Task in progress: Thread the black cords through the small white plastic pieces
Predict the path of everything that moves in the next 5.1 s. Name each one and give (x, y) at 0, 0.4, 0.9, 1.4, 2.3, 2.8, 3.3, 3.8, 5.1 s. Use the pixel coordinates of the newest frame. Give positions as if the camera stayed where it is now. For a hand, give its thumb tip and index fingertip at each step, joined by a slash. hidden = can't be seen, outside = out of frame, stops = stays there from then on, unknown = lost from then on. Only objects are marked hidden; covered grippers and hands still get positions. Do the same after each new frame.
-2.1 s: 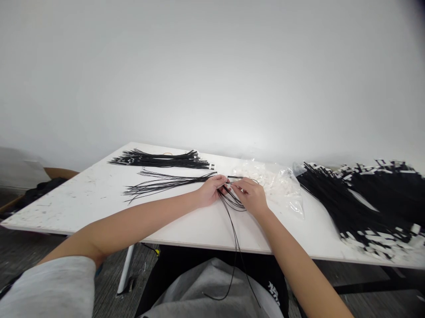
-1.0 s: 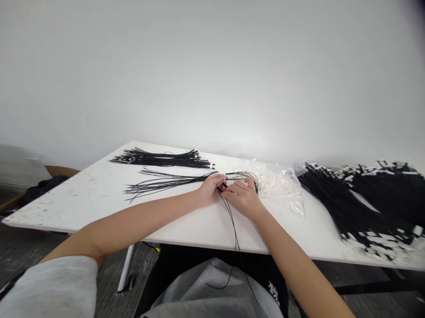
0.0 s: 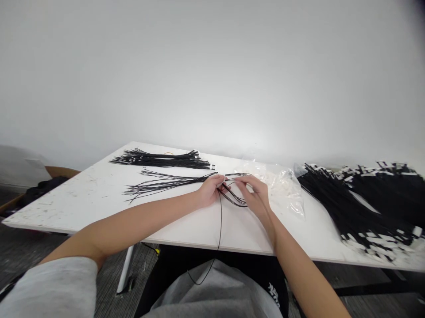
right hand: (239, 183)/(237, 182) (293, 168)/(288, 166) (242, 183)/(241, 183) (239, 183)/(238, 184) (236, 185)/(234, 189) (235, 185)/(233, 189) (233, 185)/(234, 187) (231, 186)/(233, 188) (264, 173)/(261, 174)

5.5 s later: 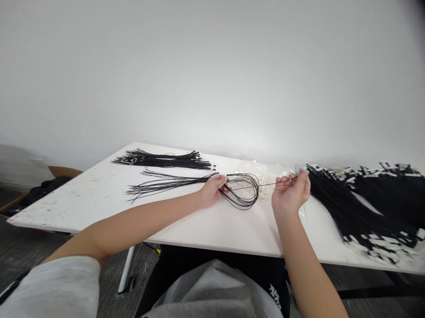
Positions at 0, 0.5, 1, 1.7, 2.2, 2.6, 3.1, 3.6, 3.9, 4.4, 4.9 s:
left hand: (228, 177)/(226, 179) (229, 177)/(226, 180) (230, 178)/(226, 180) (229, 177)/(227, 180) (230, 178)/(228, 180) (230, 178)/(228, 181) (232, 178)/(229, 182) (233, 180)/(229, 184) (233, 180)/(229, 184) (232, 182)/(231, 184) (228, 174)/(223, 171)
right hand: (307, 173)/(302, 172) (251, 178)/(251, 182) (238, 185)/(240, 192) (237, 185)/(236, 191) (237, 186)/(236, 193) (237, 186)/(236, 194) (234, 187)/(234, 196) (236, 188)/(236, 197) (234, 188)/(234, 196) (256, 178)/(252, 175) (317, 174)/(310, 169)

